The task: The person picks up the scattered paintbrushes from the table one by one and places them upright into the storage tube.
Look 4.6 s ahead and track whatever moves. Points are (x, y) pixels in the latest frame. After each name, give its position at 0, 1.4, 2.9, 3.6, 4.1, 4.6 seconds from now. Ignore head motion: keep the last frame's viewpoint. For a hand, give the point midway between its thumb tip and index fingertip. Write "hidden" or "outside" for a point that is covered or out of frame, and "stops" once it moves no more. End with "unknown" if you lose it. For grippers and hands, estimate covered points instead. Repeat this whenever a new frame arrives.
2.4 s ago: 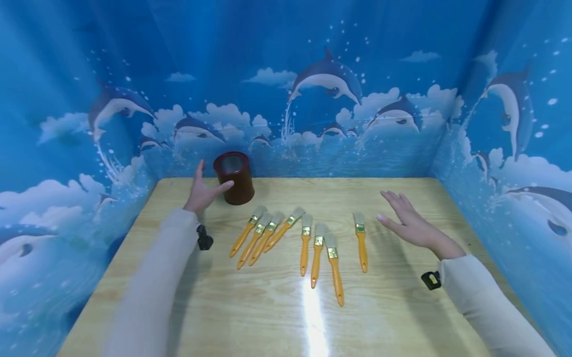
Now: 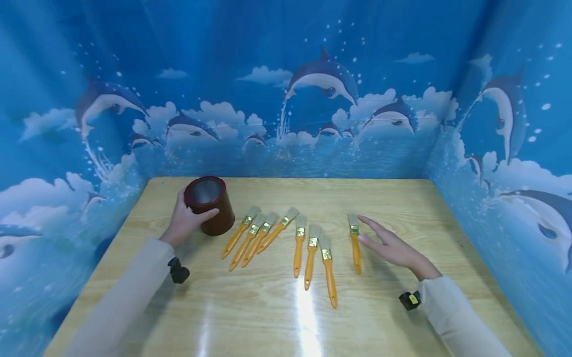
dark red-brown storage tube: (210, 204) hidden (195, 230) stops
orange-handled paintbrush: (355, 241) (355, 242) (327, 227) (274, 210) (244, 192) (216, 198)
right hand: (358, 226) (355, 228) (324, 221) (274, 206) (242, 192) (214, 196)

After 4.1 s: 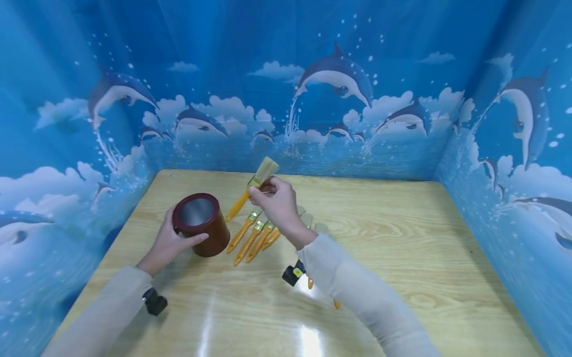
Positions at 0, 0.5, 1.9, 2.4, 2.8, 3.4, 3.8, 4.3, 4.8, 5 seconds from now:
orange-handled paintbrush: (251, 188) (223, 194) (211, 209) stops
orange-handled paintbrush: (337, 303) (337, 303) (337, 303) (337, 303) (337, 303) (333, 269) (334, 269) (337, 267) (337, 260) (332, 249)
right hand: (250, 188) (221, 191) (275, 203) (311, 218) (332, 233) (331, 251) (332, 252) (333, 252) (333, 242) (332, 232)

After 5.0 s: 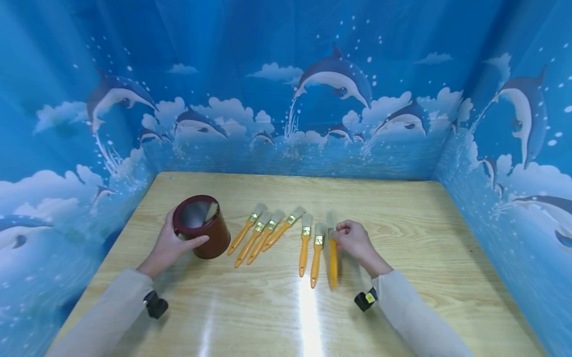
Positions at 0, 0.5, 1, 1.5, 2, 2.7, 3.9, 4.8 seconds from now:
orange-handled paintbrush: (333, 250) (298, 223) (261, 202) (227, 188) (216, 191) (192, 207) stops
right hand: (332, 233) (304, 207) (265, 188) (233, 179) (218, 184) (242, 194) (321, 229) (317, 238)

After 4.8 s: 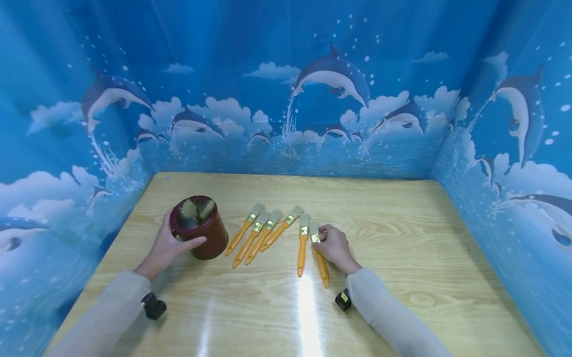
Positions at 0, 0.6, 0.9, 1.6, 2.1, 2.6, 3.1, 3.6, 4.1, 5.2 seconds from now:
orange-handled paintbrush: (319, 253) (321, 252) (318, 246) (288, 220) (246, 193) (215, 191) (204, 203) (203, 210) stops
right hand: (315, 238) (316, 239) (314, 232) (289, 211) (249, 186) (216, 186) (204, 203) (209, 204) (252, 205) (301, 229)

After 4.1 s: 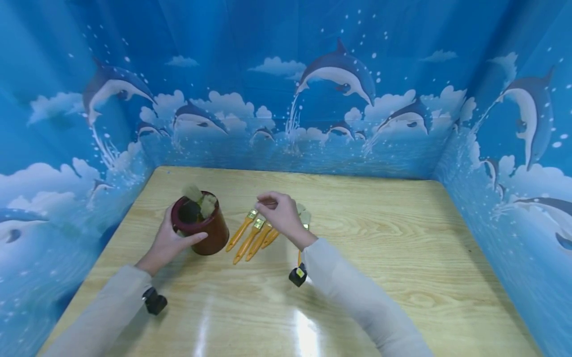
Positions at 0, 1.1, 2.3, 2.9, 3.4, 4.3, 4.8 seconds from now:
orange-handled paintbrush: (301, 253) (303, 242) (308, 237) (288, 217) (251, 192) (206, 198) (207, 206)
right hand: (254, 202) (303, 227) (305, 227) (289, 201) (251, 185) (204, 197) (218, 197)

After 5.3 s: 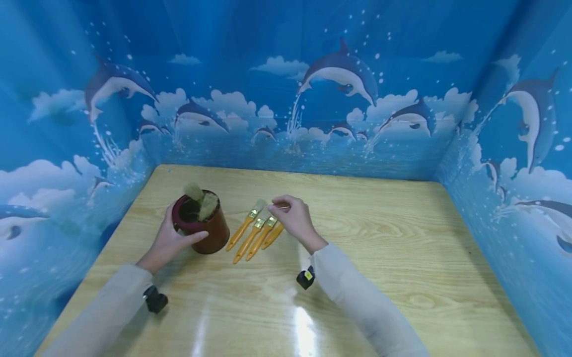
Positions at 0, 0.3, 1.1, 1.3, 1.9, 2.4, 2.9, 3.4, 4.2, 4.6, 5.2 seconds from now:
orange-handled paintbrush: (276, 231) (276, 231) (284, 224) (283, 224) (288, 226) (292, 228) (297, 223) (273, 203) (213, 189) (201, 192) (191, 209)
right hand: (268, 204) (281, 210) (289, 217) (287, 217) (288, 220) (291, 224) (295, 216) (273, 199) (213, 190) (200, 195) (195, 201)

